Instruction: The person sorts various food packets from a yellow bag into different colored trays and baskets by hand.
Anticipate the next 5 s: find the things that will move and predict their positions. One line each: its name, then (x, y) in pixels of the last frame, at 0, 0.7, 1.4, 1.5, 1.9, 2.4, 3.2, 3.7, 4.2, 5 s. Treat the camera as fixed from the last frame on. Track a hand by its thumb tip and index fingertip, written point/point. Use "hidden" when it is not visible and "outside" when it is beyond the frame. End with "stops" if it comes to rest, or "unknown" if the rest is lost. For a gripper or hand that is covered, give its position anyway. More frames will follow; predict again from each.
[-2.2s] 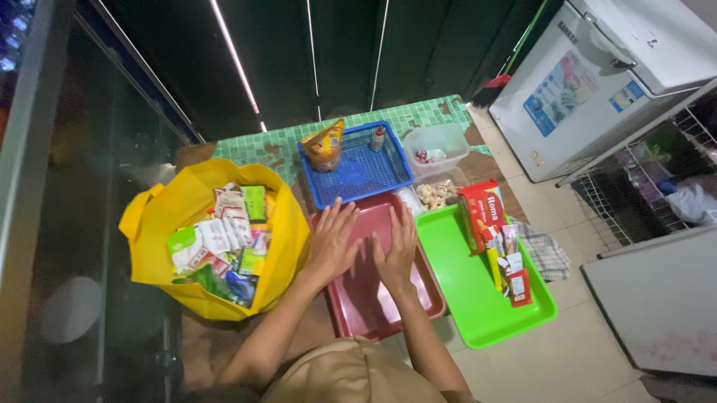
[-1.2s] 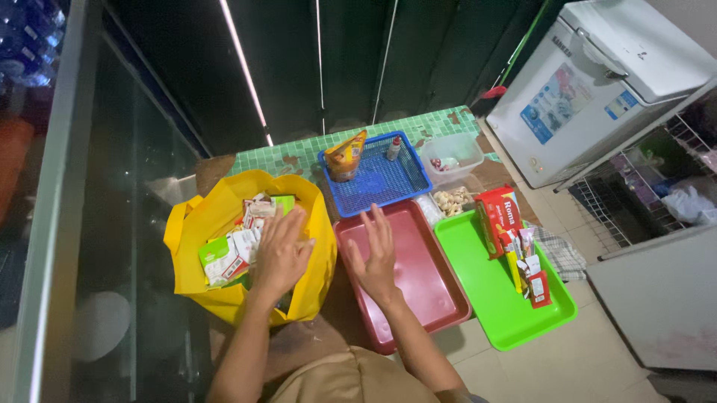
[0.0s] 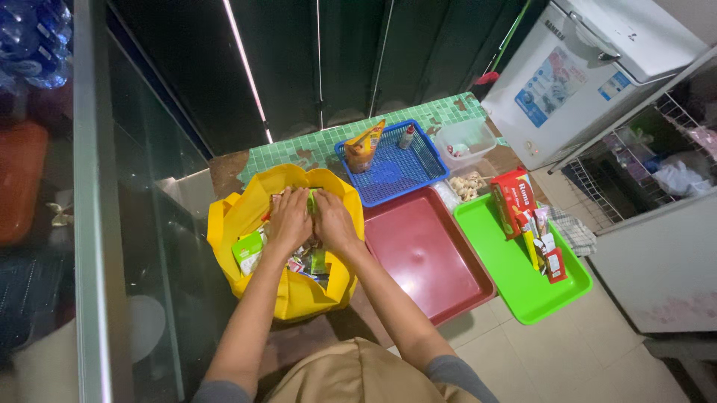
small green packet: (311, 203) (309, 208) (309, 203) (313, 203) (323, 211) (367, 211) (447, 223) (470, 226) (504, 238) (558, 249)
left hand: (306, 213)/(305, 189) (307, 220)/(305, 190) (306, 206)/(297, 183) (307, 206)/(298, 182) (318, 207)/(314, 190) (358, 207)/(356, 193) (438, 230)/(434, 203) (462, 231)/(464, 201) (497, 243)/(498, 214) (550, 257)/(549, 231)
right hand: (318, 211)/(316, 191) (315, 213)/(317, 196) (316, 207)/(317, 190) (318, 204)/(322, 189) (332, 212)/(342, 191) (376, 221)/(390, 190) (460, 232)/(469, 207) (477, 236)/(488, 214) (511, 245)/(519, 226) (562, 256)/(570, 238)

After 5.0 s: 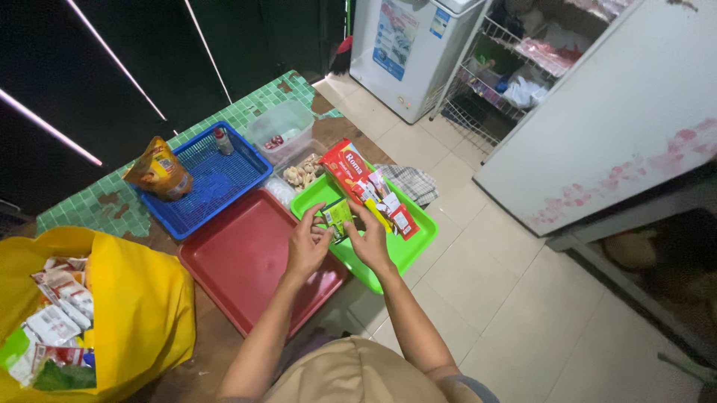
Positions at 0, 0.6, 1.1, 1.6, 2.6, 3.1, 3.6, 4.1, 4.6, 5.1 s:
small green packet: (338, 218) (365, 230) (394, 231) (407, 219) (414, 224) stops
left hand: (333, 229)/(322, 203) (359, 231)/(357, 217) (390, 228)/(388, 218) (405, 217)/(402, 211) (398, 218)/(394, 204) (354, 219)/(348, 197) (310, 226)/(303, 205) (274, 234)/(265, 211) (229, 235)/(223, 215) (172, 256)/(166, 234)
right hand: (345, 224)/(349, 201) (372, 236)/(377, 217) (398, 237)/(409, 215) (409, 228)/(422, 201) (400, 212)/(408, 195) (358, 214)/(367, 189) (314, 222)/(321, 196) (279, 227)/(276, 198) (232, 228)/(223, 197) (174, 244)/(155, 215)

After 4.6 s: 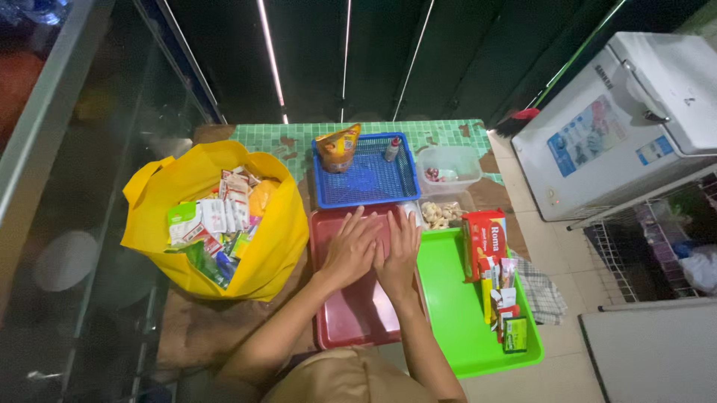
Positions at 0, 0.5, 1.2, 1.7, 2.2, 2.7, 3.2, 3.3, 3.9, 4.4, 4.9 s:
white sachets with red stripes and barcode: (234, 188) (234, 188) (234, 188) (234, 188) (234, 188) (230, 187) (233, 197) (231, 198) (229, 198) (241, 202) (282, 214)
left hand: (372, 244)/(378, 225) (332, 238)/(339, 218) (249, 220)/(248, 198) (210, 200)/(206, 180) (233, 211)/(223, 190) (234, 217)/(228, 195) (218, 195)/(204, 171) (214, 189)/(199, 167) (202, 186)/(206, 182) (206, 185)/(212, 188) (253, 198)/(259, 205)
right hand: (378, 240)/(391, 213) (338, 229)/(345, 200) (255, 216)/(257, 186) (235, 202)/(229, 172) (237, 208)/(232, 179) (231, 209)/(223, 185) (227, 203)/(223, 186) (225, 201)/(220, 187) (220, 199)/(237, 176) (235, 204)/(234, 203) (291, 214)/(284, 214)

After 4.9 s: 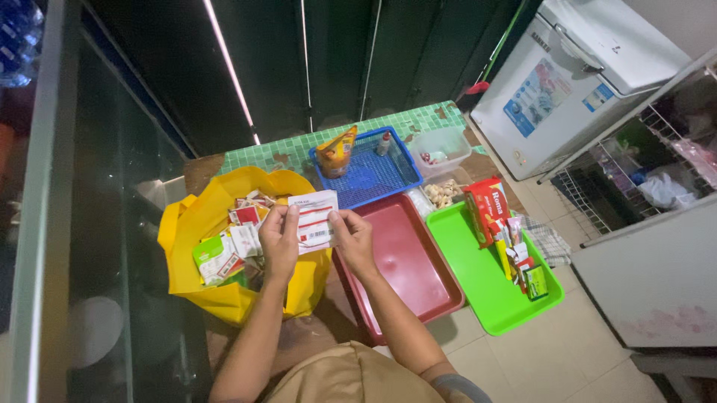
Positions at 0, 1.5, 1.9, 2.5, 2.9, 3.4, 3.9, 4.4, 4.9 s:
white sachets with red stripes and barcode: (314, 221) (383, 232) (400, 234) (431, 237) (417, 231) (399, 203) (381, 165) (373, 154) (368, 149)
left hand: (295, 208)/(301, 214) (367, 218)/(373, 220) (390, 227)/(393, 226) (424, 230)/(423, 227) (410, 232)/(410, 228) (392, 201)/(391, 198) (377, 164)/(372, 162) (371, 147)/(368, 150) (370, 140)/(356, 135)
right hand: (333, 215)/(325, 218) (403, 228)/(393, 229) (421, 231)/(412, 230) (451, 236)/(445, 233) (438, 229)/(434, 224) (418, 200)/(415, 198) (401, 157)/(403, 155) (391, 138)/(392, 137) (387, 134)/(389, 131)

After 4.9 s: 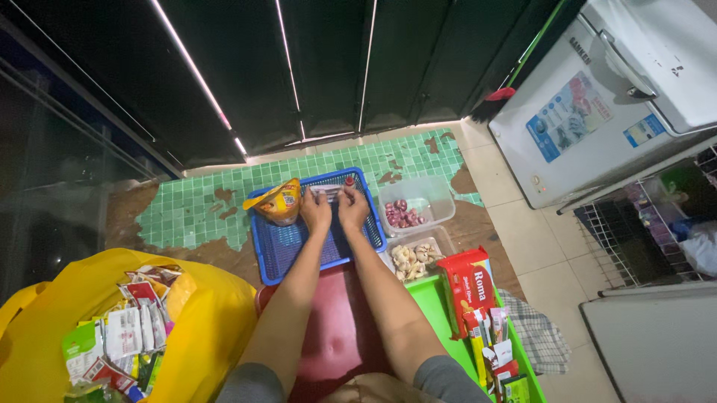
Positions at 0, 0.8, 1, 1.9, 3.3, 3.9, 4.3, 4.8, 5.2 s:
left hand: (323, 188)/(306, 179) (332, 203)/(317, 191) (333, 213)/(320, 197) (332, 307)/(321, 276) (242, 392)/(228, 356) outside/(160, 392) (131, 400)/(118, 368) (79, 361)/(76, 334) (104, 327)/(101, 304)
right hand: (340, 185)/(345, 180) (337, 203)/(338, 193) (340, 212)/(340, 201) (348, 301)/(355, 276) (268, 359)/(274, 332) (202, 380)/(206, 352) (188, 377)/(188, 349) (182, 366)/(178, 340) (114, 360)/(103, 336)

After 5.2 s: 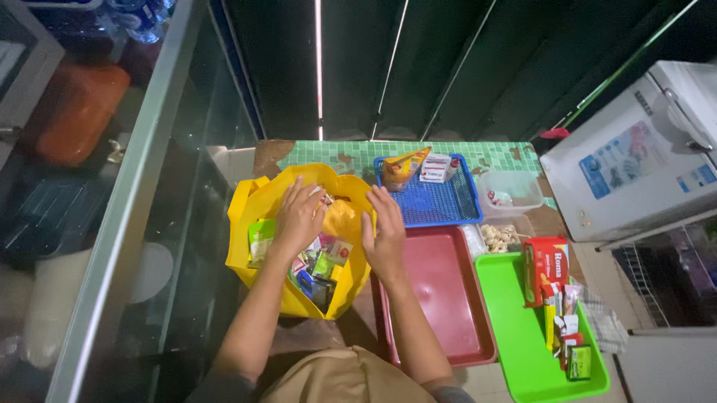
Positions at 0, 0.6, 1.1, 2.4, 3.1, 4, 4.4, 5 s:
bunch of red sachets with white borders: hidden hidden (316, 209) (329, 215) (365, 221) (426, 241) (440, 242) (442, 238)
left hand: (324, 207)/(323, 192) (312, 212)/(313, 190) (309, 212)/(309, 206) (314, 204)/(318, 193) (349, 219)/(351, 205) (422, 244)/(427, 235) (435, 250)/(438, 240) (440, 240)/(441, 229)
right hand: (366, 214)/(369, 194) (330, 223)/(330, 200) (320, 218)/(322, 200) (323, 223)/(344, 194) (366, 233)/(382, 214) (454, 256)/(463, 236) (471, 256)/(480, 239) (469, 246)/(478, 230)

